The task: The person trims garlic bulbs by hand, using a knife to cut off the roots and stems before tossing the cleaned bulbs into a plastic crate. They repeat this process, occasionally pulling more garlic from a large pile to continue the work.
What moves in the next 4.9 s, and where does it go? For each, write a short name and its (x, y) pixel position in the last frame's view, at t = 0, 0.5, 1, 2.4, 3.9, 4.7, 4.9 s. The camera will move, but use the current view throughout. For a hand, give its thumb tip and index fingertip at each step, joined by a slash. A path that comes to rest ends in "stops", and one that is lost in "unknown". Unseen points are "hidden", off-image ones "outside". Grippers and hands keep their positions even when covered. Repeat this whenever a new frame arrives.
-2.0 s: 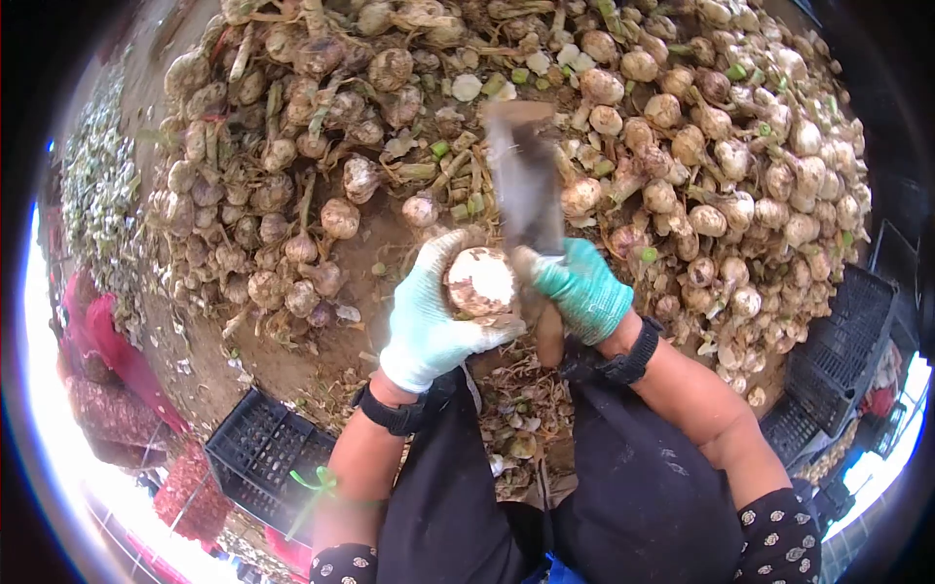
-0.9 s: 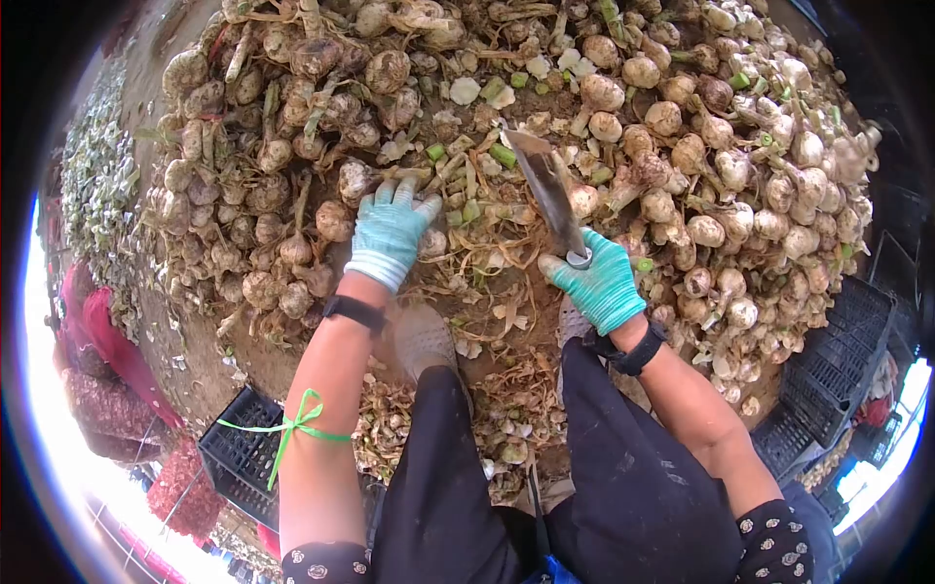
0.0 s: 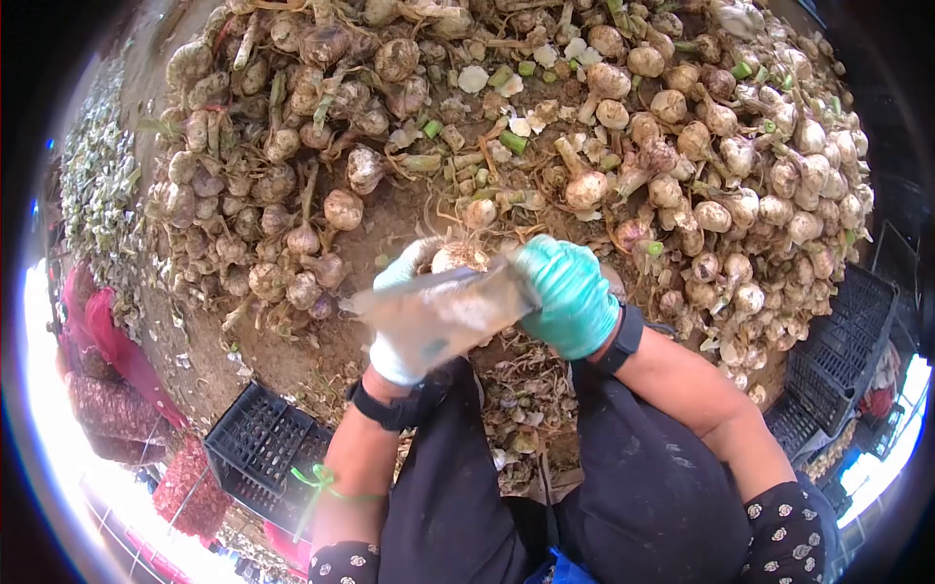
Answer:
cleaver knife: (443, 311) (546, 162) (562, 187) (555, 216) (441, 335) (519, 169) (531, 175)
garlic bulb: (459, 263) (499, 260) (392, 258) hidden hidden hidden hidden
garlic bulb: (267, 280) (267, 280) (267, 280) (246, 296) (445, 271) (490, 279) (463, 297)
left hand: (482, 310)/(444, 243) (509, 287)/(436, 212) (419, 250)/(407, 216) (262, 300)/(218, 285) (435, 268)/(441, 233) (517, 324)/(468, 231) (437, 279)/(437, 238)
right hand: (522, 286)/(520, 266) (513, 265)/(517, 240) (569, 244)/(581, 231) (561, 275)/(565, 253) (533, 311)/(522, 288) (511, 263)/(516, 270) (503, 310)/(504, 262)

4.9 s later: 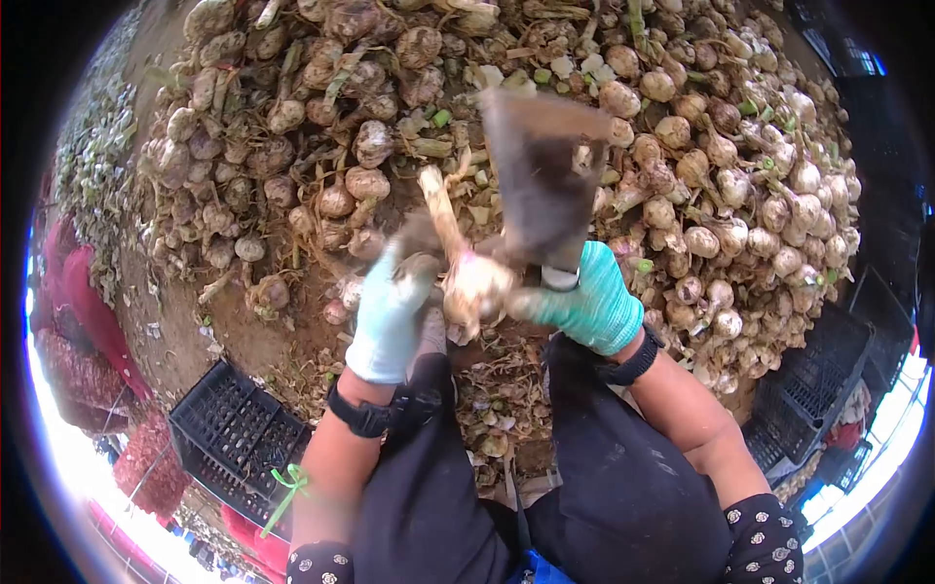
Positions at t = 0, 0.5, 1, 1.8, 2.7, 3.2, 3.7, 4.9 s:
cleaver knife: (545, 178) (594, 164) (572, 173) (385, 318) (533, 156) (500, 226) (571, 181) (574, 175)
garlic bulb: (476, 288) (388, 260) hidden hidden hidden hidden hidden hidden
garlic bulb: (267, 295) (267, 295) (278, 292) (419, 276) (482, 265) (427, 298) hidden hidden
garlic bulb: hidden hidden hidden (278, 284) (278, 284) (278, 284) (267, 284) (493, 296)
left hand: (439, 269)/(438, 229) (473, 268)/(447, 208) (256, 292)/(241, 299) (351, 283)/(385, 253) (495, 294)/(445, 222) (434, 283)/(440, 255) (275, 283)/(252, 248) (505, 288)/(500, 252)
right hand: (503, 308)/(505, 261) (571, 227)/(580, 219) (549, 245)/(558, 236) (480, 312)/(467, 284) (492, 286)/(503, 253) (538, 263)/(545, 248) (548, 251)/(556, 241) (569, 234)/(576, 231)

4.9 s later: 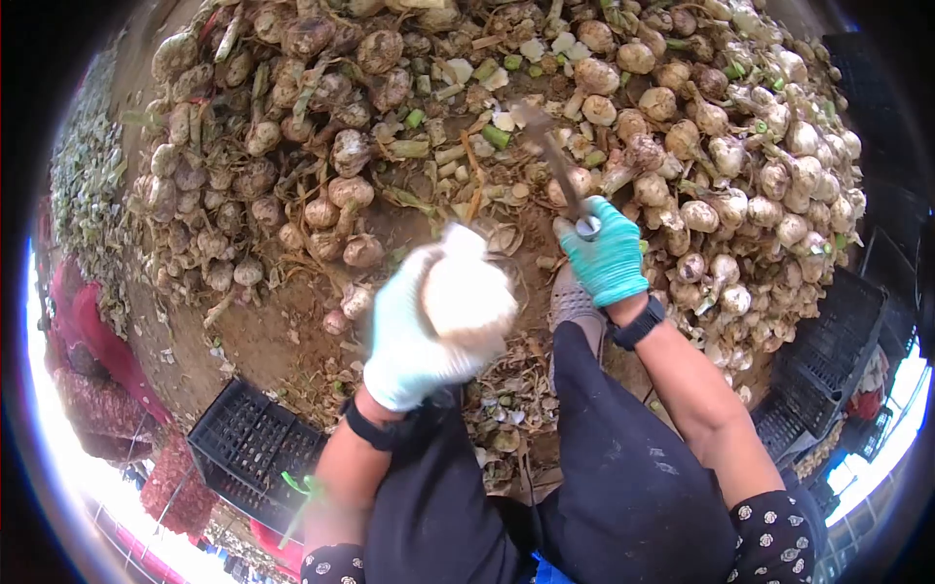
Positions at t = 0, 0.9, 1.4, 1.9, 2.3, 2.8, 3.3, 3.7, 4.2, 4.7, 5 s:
cleaver knife: (552, 161) (544, 172) (540, 179) (397, 324) (406, 341) (542, 159) (430, 248) (537, 146) (524, 186) (417, 334) (443, 244)
garlic bulb: (467, 298) (405, 305) hidden hidden hidden hidden hidden hidden hidden hidden hidden
garlic bulb: (356, 302) hidden hidden (414, 268) (433, 273) (474, 270) (434, 286) (561, 223) hidden hidden hidden
garlic bulb: (362, 251) (362, 251) (362, 251) (362, 251) (362, 251) (362, 251) (362, 251) (362, 251) (410, 234) (436, 274) (445, 307)
left hand: (475, 289)/(472, 251) (442, 307)/(401, 256) (346, 325)/(356, 280) (399, 311)/(393, 280) (397, 271)/(417, 238) (502, 316)/(449, 229) (443, 282)/(441, 262) (469, 277)/(453, 209) (412, 256)/(390, 207) (428, 285)/(424, 242) (481, 338)/(449, 276)
right hand: (552, 223)/(561, 218) (542, 244)/(551, 232) (530, 251)/(542, 231) (485, 312)/(472, 285) (499, 318)/(486, 286) (519, 245)/(522, 242) (491, 283)/(500, 253) (530, 248)/(539, 226) (519, 259)/(534, 239) (507, 307)/(501, 288) (522, 267)/(521, 256)

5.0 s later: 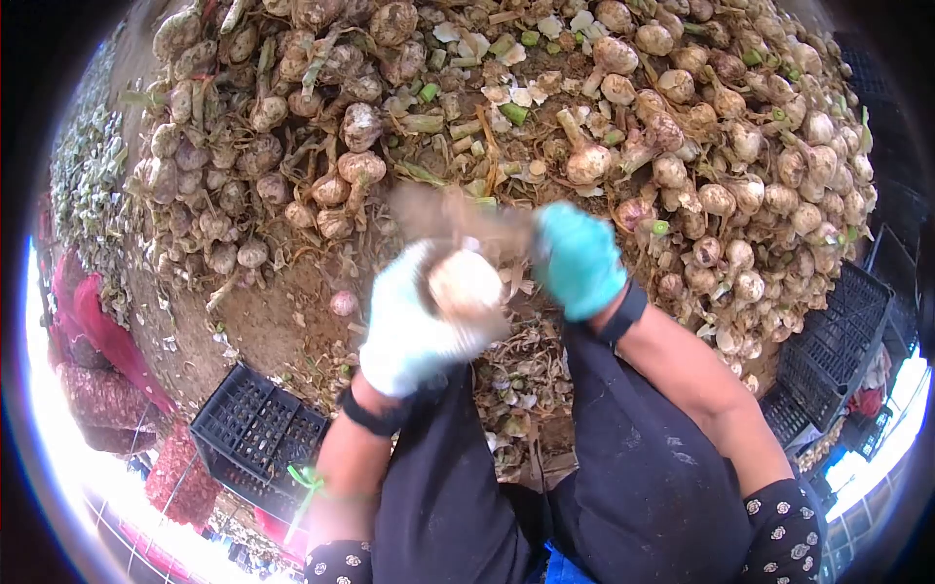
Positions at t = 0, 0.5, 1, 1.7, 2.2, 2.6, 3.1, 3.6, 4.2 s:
cleaver knife: (460, 219) (510, 154) (568, 158) (514, 164) (409, 307) (446, 216) (475, 176) (551, 153) (535, 176)
garlic bulb: (465, 285) (471, 258) (405, 232) hidden hidden hidden hidden hidden hidden
garlic bulb: (335, 223) (335, 223) (335, 223) (342, 229) (415, 257) (438, 306) (450, 269) (376, 230) hidden
left hand: (506, 317)/(470, 251) (471, 260)/(475, 220) (436, 261)/(404, 199) (350, 225)/(343, 216) (353, 281)/(409, 225) (471, 326)/(446, 266) (430, 255)/(420, 230) (411, 245)/(383, 192) (328, 300)/(330, 291)
right hand: (543, 244)/(542, 233) (496, 269)/(499, 230) (559, 232)/(568, 216) (515, 246)/(526, 227) (507, 291)/(491, 267) (521, 240)/(525, 230) (482, 289)/(485, 241) (547, 219)/(557, 202) (534, 243)/(543, 223)

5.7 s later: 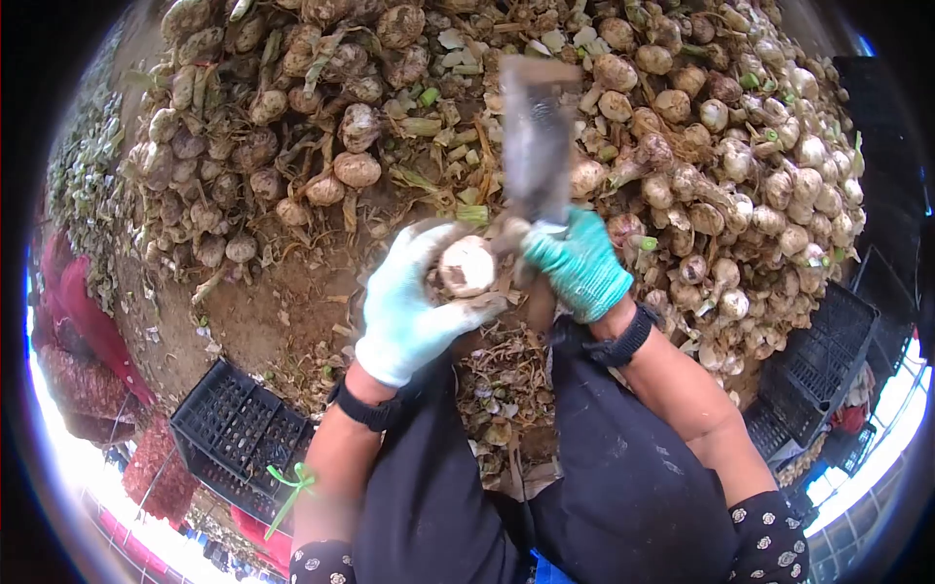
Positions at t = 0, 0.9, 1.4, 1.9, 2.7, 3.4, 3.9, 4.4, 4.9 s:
cleaver knife: (538, 142) (535, 154) (524, 211) (409, 310) (525, 148) (544, 152) (518, 155) (408, 310) (563, 123)
small pink garlic bulb: (467, 267) (668, 209) hidden hidden hidden hidden hidden hidden hidden
garlic bulb: (356, 169) (356, 169) (384, 187) (446, 249) (467, 258) (780, 164) hidden hidden hidden
garlic bulb: (324, 190) (324, 190) (324, 190) (324, 190) (324, 190) (324, 190) (388, 206) (433, 241) (464, 250)
left hand: (492, 300)/(457, 231) (472, 241)/(464, 175) (408, 209)/(362, 162) (420, 244)/(434, 218) (442, 251)/(427, 215) (417, 209)/(433, 136) (397, 214)/(379, 180) (426, 245)/(436, 213) (510, 299)/(476, 228)
right hand: (509, 239)/(515, 231) (535, 233)/(547, 220) (534, 238)/(546, 221) (507, 298)/(500, 266) (491, 260)/(494, 232) (530, 222)/(544, 209) (511, 231)/(533, 218) (509, 290)/(500, 258) (529, 208)/(535, 207)

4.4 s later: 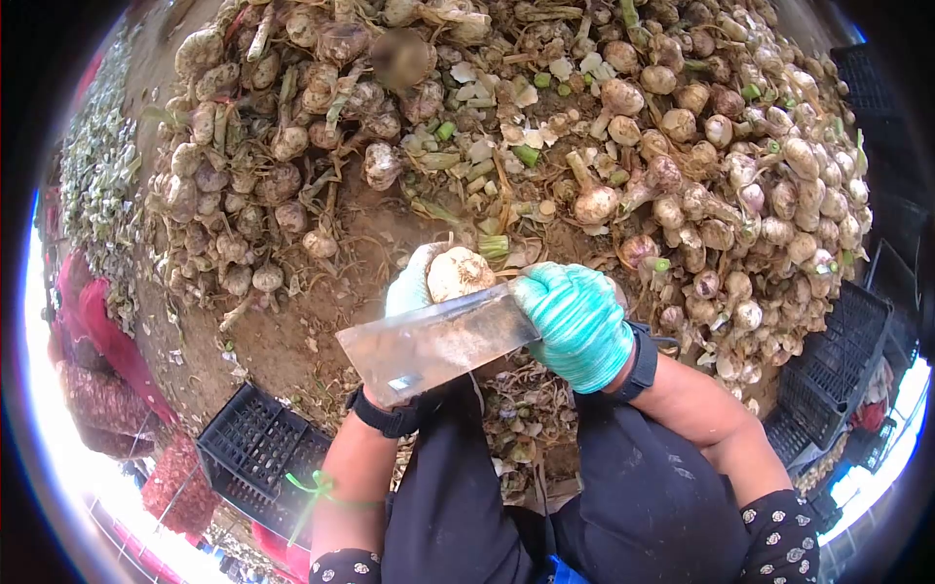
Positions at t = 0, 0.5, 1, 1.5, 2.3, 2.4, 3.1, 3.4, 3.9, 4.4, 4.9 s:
cleaver knife: (438, 340) (576, 156) (477, 216) (569, 162) (447, 268) (440, 299) (559, 163) (448, 279) (469, 240) (536, 169) (539, 204)
garlic bulb: (460, 277) (490, 286) (474, 300) (789, 176) hidden hidden hidden hidden hidden hidden hidden
garlic bulb: (383, 165) (383, 165) (383, 165) (383, 165) (447, 229) (455, 246) (464, 289) (455, 257) (451, 291) (467, 288) (410, 284)
left hand: (454, 280)/(462, 249) (533, 329)/(500, 263) (480, 277)/(482, 259) (465, 188)/(445, 158) (424, 251)/(425, 221) (418, 243)/(438, 220) (503, 336)/(468, 239) (482, 304)/(456, 246) (430, 261)/(460, 234) (446, 278)/(413, 229) (417, 290)/(401, 246)
right hand: (531, 318)/(522, 290) (547, 240)/(553, 237) (515, 289)/(522, 258) (555, 237)/(564, 223) (543, 271)/(536, 238) (540, 281)/(533, 258) (552, 236)/(561, 224) (521, 292)/(524, 269) (546, 266)/(536, 243) (498, 298)/(497, 257) (561, 258)/(569, 238)

